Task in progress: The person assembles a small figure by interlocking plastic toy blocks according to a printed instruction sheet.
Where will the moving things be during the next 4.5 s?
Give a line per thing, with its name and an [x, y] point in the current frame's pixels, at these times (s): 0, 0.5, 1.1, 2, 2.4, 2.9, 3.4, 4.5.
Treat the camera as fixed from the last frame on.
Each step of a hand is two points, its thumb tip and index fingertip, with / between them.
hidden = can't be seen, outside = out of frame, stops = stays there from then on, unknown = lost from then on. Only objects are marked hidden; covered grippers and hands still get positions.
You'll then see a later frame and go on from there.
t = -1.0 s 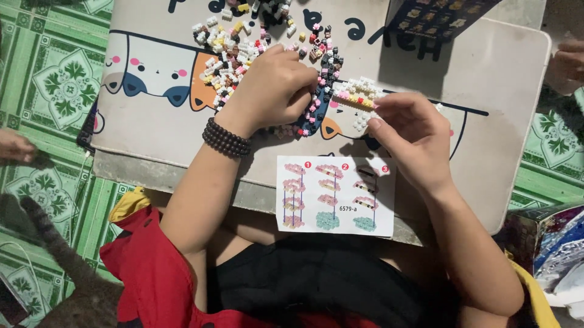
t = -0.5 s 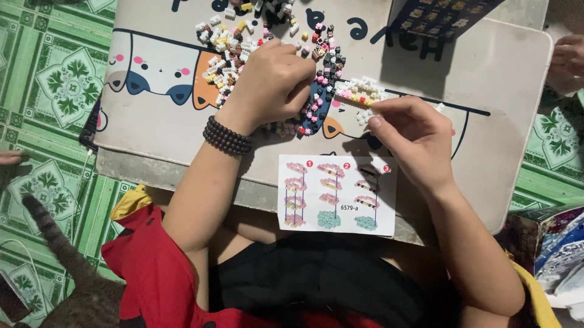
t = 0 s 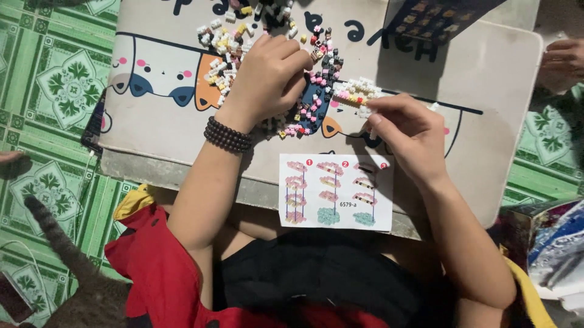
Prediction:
partly assembled white, pink and yellow block piece: [357, 94] [352, 87] [335, 84] [346, 90] stops
left hand: [300, 72]/[303, 72] [284, 70]/[290, 67] [304, 60]/[304, 54] [342, 89]/[348, 83] [341, 89]/[340, 88] stops
right hand: [371, 116]/[368, 104] [360, 73]/[369, 56] [338, 91]/[342, 72] [350, 91]/[361, 74] [351, 91]/[356, 76] [353, 91]/[358, 76] [353, 92]/[359, 77] [350, 94]/[353, 82]

